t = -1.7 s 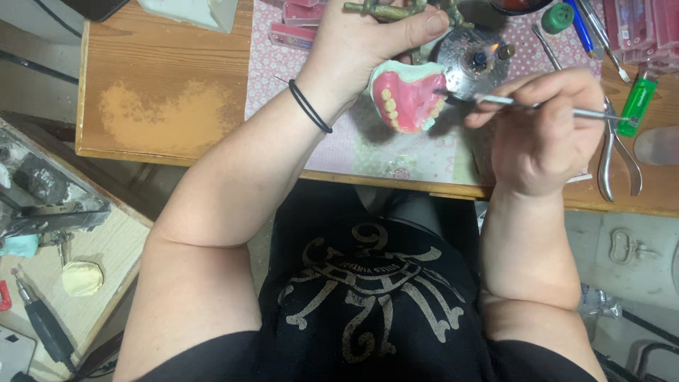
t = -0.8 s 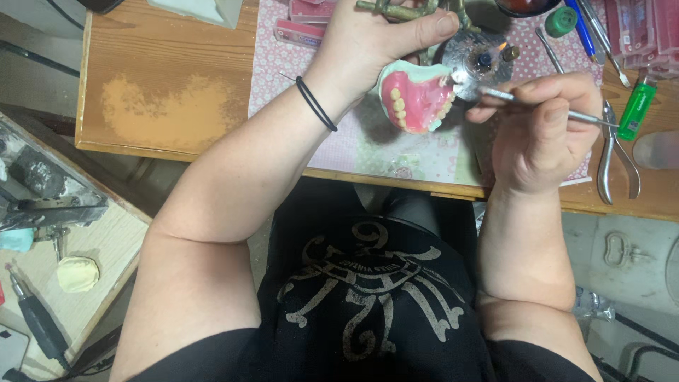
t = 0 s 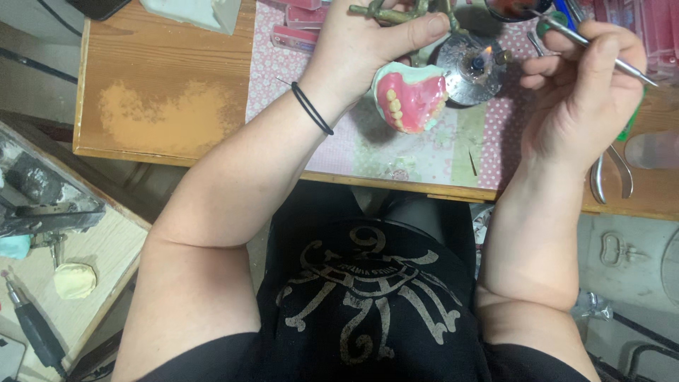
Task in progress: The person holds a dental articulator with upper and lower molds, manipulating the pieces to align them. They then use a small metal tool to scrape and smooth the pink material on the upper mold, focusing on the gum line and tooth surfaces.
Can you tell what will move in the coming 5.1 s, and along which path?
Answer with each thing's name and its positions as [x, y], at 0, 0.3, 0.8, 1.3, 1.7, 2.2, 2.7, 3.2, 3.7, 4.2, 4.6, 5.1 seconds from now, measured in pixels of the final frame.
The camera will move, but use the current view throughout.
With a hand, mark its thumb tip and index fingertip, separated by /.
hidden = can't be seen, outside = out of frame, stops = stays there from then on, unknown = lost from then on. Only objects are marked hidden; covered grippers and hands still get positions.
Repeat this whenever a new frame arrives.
brass dental articulator with molds: [410, 83] [411, 83] [410, 82] [410, 82] [409, 82] [409, 81] [410, 80] [412, 77] [382, 103] [360, 117] [371, 122] [365, 133]
metal wax carving tool: [592, 48] [586, 46] [512, 101] [505, 111] [510, 114] [521, 120] [586, 71] [595, 66] [559, 76] [557, 80] [565, 81] [594, 47]
left hand: [443, 24]/[419, 24] [445, 24]/[409, 33] [442, 23]/[427, 17] [441, 24]/[425, 23] [441, 24]/[425, 22] [440, 23]/[416, 27] [440, 20]/[419, 23] [439, 18]/[422, 12] [406, 68]/[390, 4] [362, 75]/[385, 106] [370, 95]/[387, 94] [363, 93]/[387, 95]
right hand: [610, 38]/[590, 35] [604, 35]/[579, 30] [525, 106]/[510, 94] [514, 117]/[499, 103] [521, 118]/[503, 106] [532, 120]/[509, 114] [609, 69]/[586, 61] [609, 56]/[590, 51] [571, 58]/[547, 64] [579, 61]/[546, 69] [585, 64]/[549, 69] [613, 31]/[582, 33]

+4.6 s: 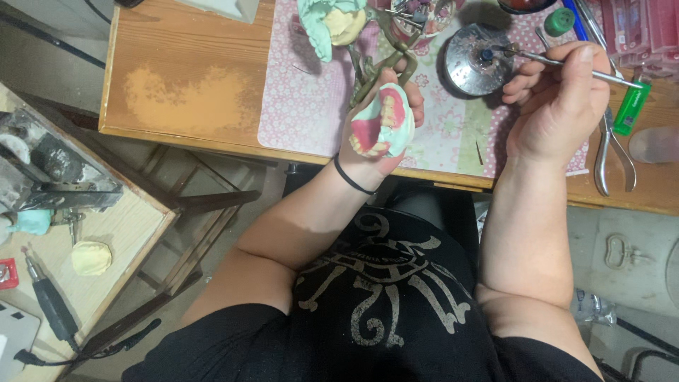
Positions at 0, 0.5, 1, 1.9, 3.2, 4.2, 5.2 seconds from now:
brass dental articulator with molds: [382, 105] [376, 114] stops
metal wax carving tool: [569, 68] [598, 35] [506, 107] [449, 120] [441, 102] [567, 65] [491, 139]
left hand: [382, 79]/[398, 78] [376, 75]/[397, 78] [367, 74]/[402, 71] [363, 72]/[399, 73] [359, 69]/[391, 76] [359, 72]/[391, 82] [363, 73]/[393, 79]
right hand: [588, 50]/[554, 57] [616, 19]/[586, 22] [540, 93]/[505, 101] [469, 109]/[452, 115] [465, 84]/[446, 96] [590, 50]/[557, 55] [508, 130]/[480, 131]

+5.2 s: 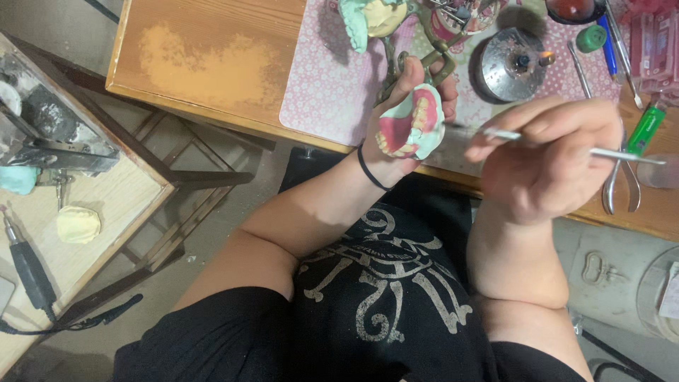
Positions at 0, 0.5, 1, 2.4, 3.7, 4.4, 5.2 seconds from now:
metal wax carving tool: [554, 144] [525, 152] [529, 147] [517, 157] [517, 158] [505, 131] [498, 122]
left hand: [410, 63]/[437, 73] [409, 61]/[438, 76] [409, 63]/[437, 76] [409, 59]/[451, 96] [413, 61]/[447, 89] [412, 61]/[442, 80] [413, 64]/[440, 78]
right hand: [578, 137]/[539, 135] [535, 144]/[510, 143] [548, 141]/[518, 137] [531, 154]/[501, 150] [529, 156]/[499, 150] [532, 123]/[503, 126] [532, 109]/[497, 118]

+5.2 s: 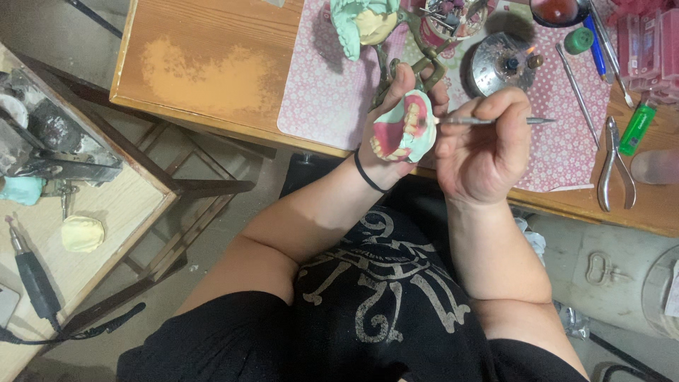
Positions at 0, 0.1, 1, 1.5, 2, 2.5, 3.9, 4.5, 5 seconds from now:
metal wax carving tool: [488, 121] [488, 119] [487, 128] [503, 130] [554, 114] [627, 48] [494, 125] [490, 118] [492, 125]
left hand: [404, 67]/[431, 80] [403, 64]/[430, 86] [401, 64]/[432, 79] [399, 66]/[431, 84] [400, 67]/[433, 80] [400, 69]/[424, 82] [401, 67]/[435, 81] [402, 64]/[437, 89] [400, 67]/[443, 100]
right hand: [519, 107]/[487, 117] [519, 106]/[486, 115] [513, 117]/[487, 122] [522, 121]/[502, 124] [576, 104]/[552, 103] [647, 29]/[616, 31] [525, 110]/[496, 119] [518, 105]/[490, 115] [517, 120]/[488, 121]

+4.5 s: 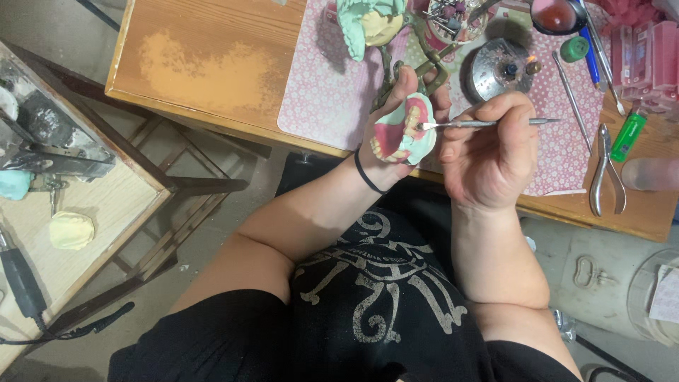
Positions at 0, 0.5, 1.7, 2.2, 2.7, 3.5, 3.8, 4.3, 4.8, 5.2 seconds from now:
metal wax carving tool: [490, 123] [493, 130] [508, 139] [488, 116] [483, 120] [482, 126] [481, 129] [540, 113] [591, 97] [587, 98]
left hand: [405, 67]/[439, 92] [403, 70]/[445, 104] [404, 69]/[435, 90] [403, 69]/[441, 85] [404, 70]/[437, 80] [402, 70]/[440, 79] [402, 70]/[440, 81] [402, 70]/[430, 81] [398, 71]/[440, 85] [403, 72]/[438, 88]
right hand: [518, 111]/[490, 120] [518, 126]/[489, 125] [535, 139]/[502, 132] [519, 110]/[486, 109] [517, 111]/[486, 116] [511, 120]/[483, 122] [512, 119]/[485, 126] [567, 109]/[538, 110] [608, 83]/[573, 83] [608, 86]/[574, 84]

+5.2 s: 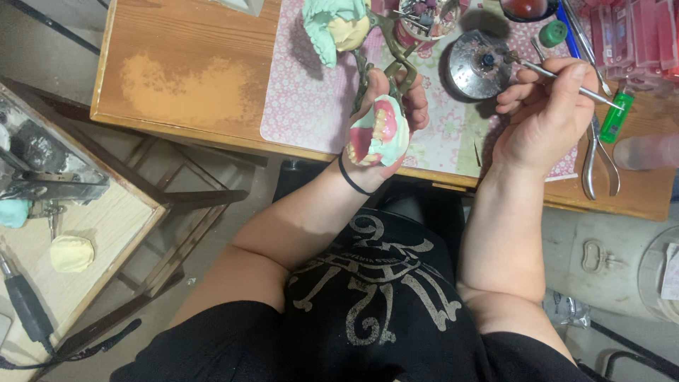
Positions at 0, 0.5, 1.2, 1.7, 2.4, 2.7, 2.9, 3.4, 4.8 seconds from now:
brass dental articulator with molds: [378, 114] [379, 117] [380, 115] [380, 115] [380, 114] [382, 113] [381, 114] [382, 115] [413, 130]
metal wax carving tool: [563, 82] [517, 101] [458, 109] [459, 115] [460, 121] [458, 114] [454, 110] [464, 112] [563, 80]
left hand: [374, 72]/[413, 85] [376, 74]/[415, 81] [378, 70]/[412, 77] [376, 71]/[412, 82] [378, 70]/[409, 77] [379, 71]/[407, 76] [377, 71]/[417, 85] [377, 71]/[423, 90] [441, 93]/[431, 75]
right hand: [583, 68]/[550, 69] [540, 91]/[516, 94] [483, 102]/[457, 105] [486, 108]/[462, 112] [486, 113]/[462, 116] [482, 111]/[460, 109] [478, 105]/[452, 103] [488, 104]/[460, 103] [579, 67]/[552, 67]

